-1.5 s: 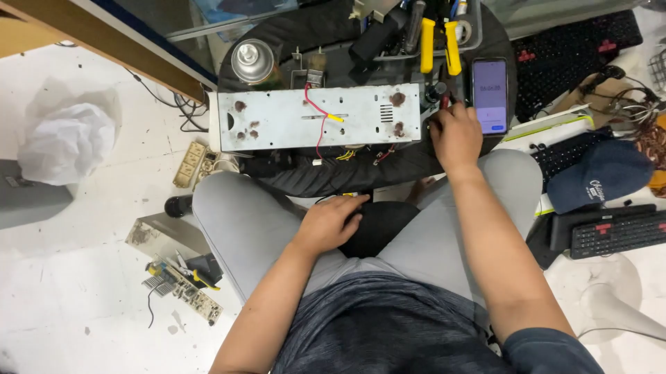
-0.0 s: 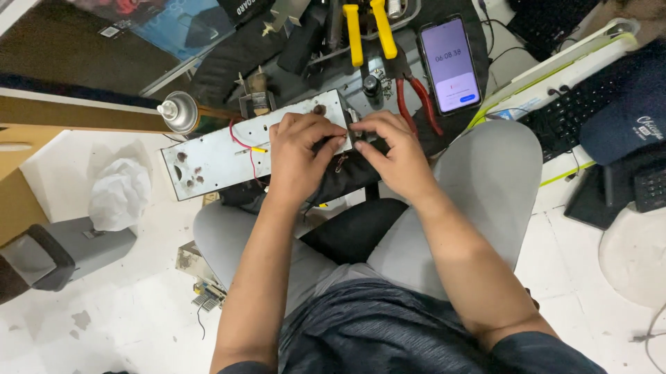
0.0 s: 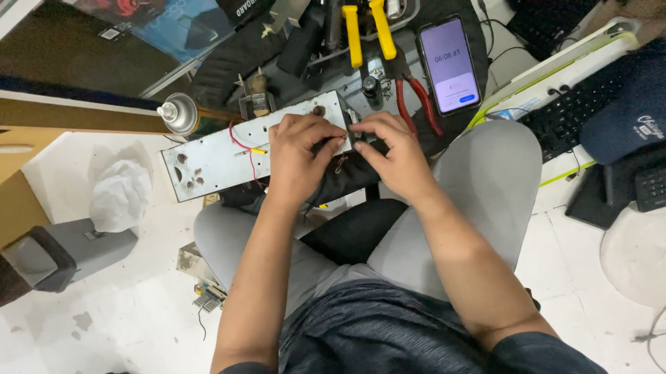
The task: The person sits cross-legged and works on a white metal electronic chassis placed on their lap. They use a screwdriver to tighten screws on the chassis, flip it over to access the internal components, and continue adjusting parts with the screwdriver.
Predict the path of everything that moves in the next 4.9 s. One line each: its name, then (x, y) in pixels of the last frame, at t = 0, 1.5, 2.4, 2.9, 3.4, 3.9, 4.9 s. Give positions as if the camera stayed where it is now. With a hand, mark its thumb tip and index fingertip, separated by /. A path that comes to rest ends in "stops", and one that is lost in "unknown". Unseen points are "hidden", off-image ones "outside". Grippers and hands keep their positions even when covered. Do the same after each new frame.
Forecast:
dark-handled screwdriver: hidden hidden hidden (265, 89) (305, 106) (305, 102) (323, 135)
left hand: (342, 137)/(344, 134) (346, 140)/(347, 134) (331, 32)/(318, 3) (240, 53)/(232, 62) (327, 91)/(299, 89) (329, 85)/(300, 90) (340, 168)/(320, 106)
right hand: (357, 143)/(348, 128) (364, 139)/(351, 125) (402, 124)/(389, 112) (342, 111)/(336, 71) (353, 130)/(361, 128) (352, 130)/(352, 124) (330, 142)/(333, 125)

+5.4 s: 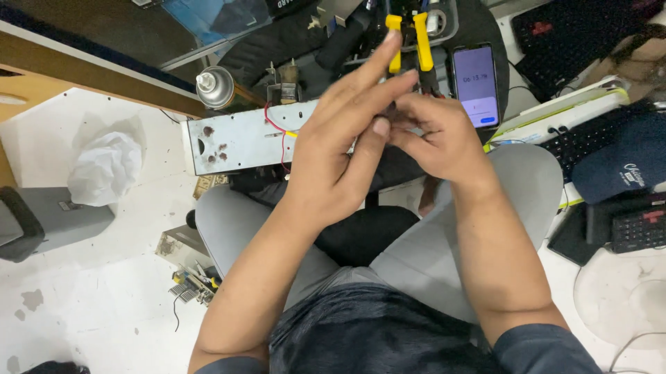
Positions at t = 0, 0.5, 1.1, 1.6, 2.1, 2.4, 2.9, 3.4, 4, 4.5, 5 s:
dark-handled screwdriver: (387, 112) (395, 120) (382, 112) (392, 105) (391, 99) (386, 109) (378, 124) (372, 114) (320, 192) (337, 218) (333, 218)
left hand: (379, 118)/(412, 77) (386, 127)/(413, 83) (407, 109)/(406, 89) (393, 111)/(422, 62) (384, 106)/(422, 69) (415, 116)/(444, 99) (407, 125)/(394, 91) (381, 130)/(401, 82) (308, 189)/(316, 175) (328, 214)/(335, 203) (328, 215)/(333, 203)
right hand: (383, 126)/(392, 125) (385, 134)/(398, 132) (385, 115)/(384, 94) (386, 123)/(386, 103) (380, 120)/(396, 113) (380, 129)/(358, 96) (376, 135)/(378, 119) (365, 127)/(372, 107) (450, 125)/(450, 114) (412, 125)/(417, 117) (391, 102)/(397, 90)

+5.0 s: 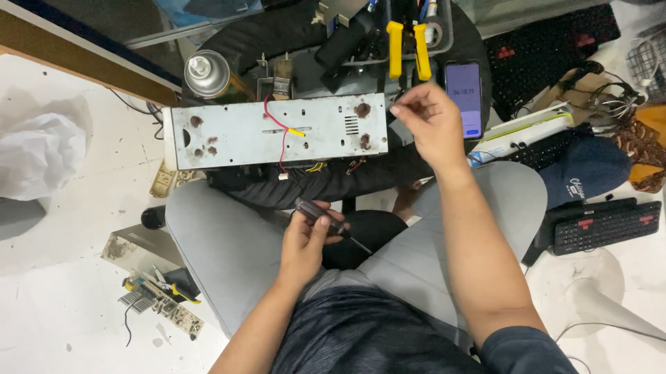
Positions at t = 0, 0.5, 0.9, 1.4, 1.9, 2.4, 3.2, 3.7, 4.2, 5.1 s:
dark-handled screwdriver: (328, 221) (330, 217) (329, 217) (327, 216) (327, 215) (327, 215) (336, 85) (377, 54) (406, 67) (413, 89)
left hand: (323, 218)/(327, 206) (326, 215)/(329, 205) (324, 214)/(328, 204) (325, 214)/(328, 204) (324, 214)/(327, 203) (324, 213)/(327, 204) (357, 97)/(340, 72) (395, 74)/(373, 56) (389, 101)/(439, 12) (418, 96)/(463, 37)
right hand: (394, 109)/(401, 98) (391, 97)/(387, 91) (396, 100)/(391, 92) (387, 106)/(386, 98) (387, 101)/(385, 94) (386, 98)/(380, 99) (385, 107)/(384, 101) (382, 110)/(384, 103) (396, 99)/(387, 83) (408, 102)/(410, 110)

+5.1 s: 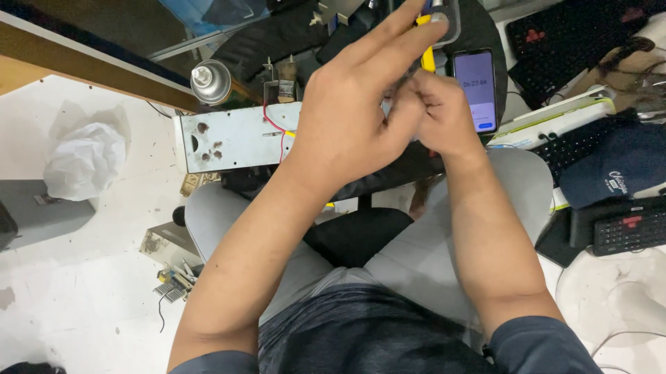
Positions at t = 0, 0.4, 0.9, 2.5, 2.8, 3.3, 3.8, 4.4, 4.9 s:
dark-handled screwdriver: (401, 83) (414, 78) (433, 71) (403, 57) (376, 47) (366, 73) (357, 95) (455, 30) hidden
left hand: (397, 92)/(438, 28) (399, 107)/(462, 25) (409, 90)/(452, 37) (440, 21)/(401, 67) (418, 19)/(388, 74) (428, 38)/(387, 77) (305, 46)/(339, 27) (297, 252)/(308, 241) (282, 252)/(292, 240)
right hand: (404, 97)/(405, 105) (407, 107)/(413, 114) (407, 99)/(405, 101) (396, 86)/(392, 78) (366, 159)/(373, 86) (367, 161)/(378, 84) (380, 136)/(372, 134) (465, 37)/(455, 47) (458, 31)/(463, 27)

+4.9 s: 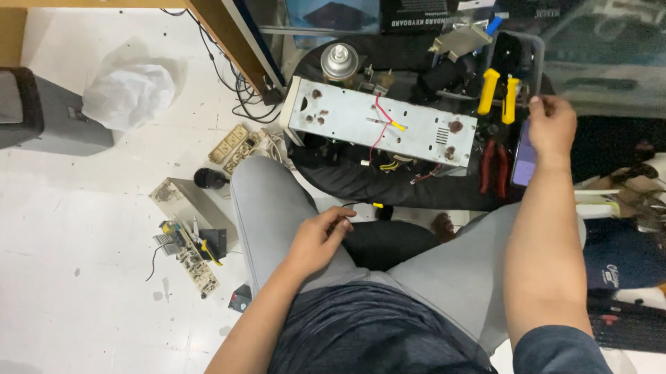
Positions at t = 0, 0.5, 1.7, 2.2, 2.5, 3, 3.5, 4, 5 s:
white metal chassis: (381, 124) (381, 124) (381, 124) (381, 124) (384, 121) (382, 125) (383, 126) (397, 132) (398, 171)
red wire with yellow end and white connector: (388, 122) (388, 122) hidden (390, 58) (390, 58) (390, 58) (390, 58) hidden hidden
left hand: (345, 224)/(354, 217) (379, 168)/(368, 160) (276, 153)/(285, 147) (297, 161)/(279, 95) (300, 158)/(294, 85) (301, 148)/(295, 89) (299, 148)/(302, 89) (295, 146)/(300, 107) (321, 136)/(303, 157)
right hand: (534, 100)/(537, 100) (518, 165)/(512, 164) (427, 58)/(422, 67) (459, 184)/(523, 117) (457, 184)/(504, 114) (439, 182)/(466, 130) (438, 181)/(461, 127) (472, 179)/(476, 140) (470, 166)/(456, 195)

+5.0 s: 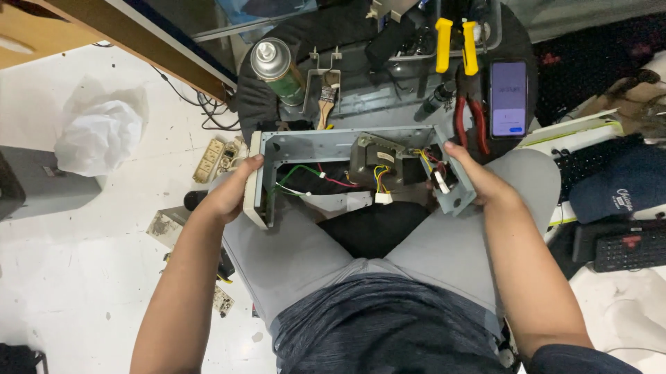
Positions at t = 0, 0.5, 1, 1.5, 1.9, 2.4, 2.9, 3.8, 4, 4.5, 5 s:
white metal chassis: (356, 163) (349, 152) (344, 143) (351, 138) (346, 138) (348, 135) (353, 134) stops
left hand: (267, 148)/(265, 166) (260, 133)/(265, 160) (255, 117)/(272, 147) (259, 154)/(259, 156) (280, 168)/(268, 183) (277, 159)/(267, 174) stops
right hand: (432, 136)/(433, 164) (440, 125)/(431, 155) (443, 113)/(432, 140) (435, 160)/(442, 155) (424, 155)/(433, 143) (430, 160)/(435, 143) (427, 153)/(436, 134) (430, 154)/(439, 142) (431, 154)/(438, 140) (434, 154)/(445, 144) (433, 154)/(445, 144)

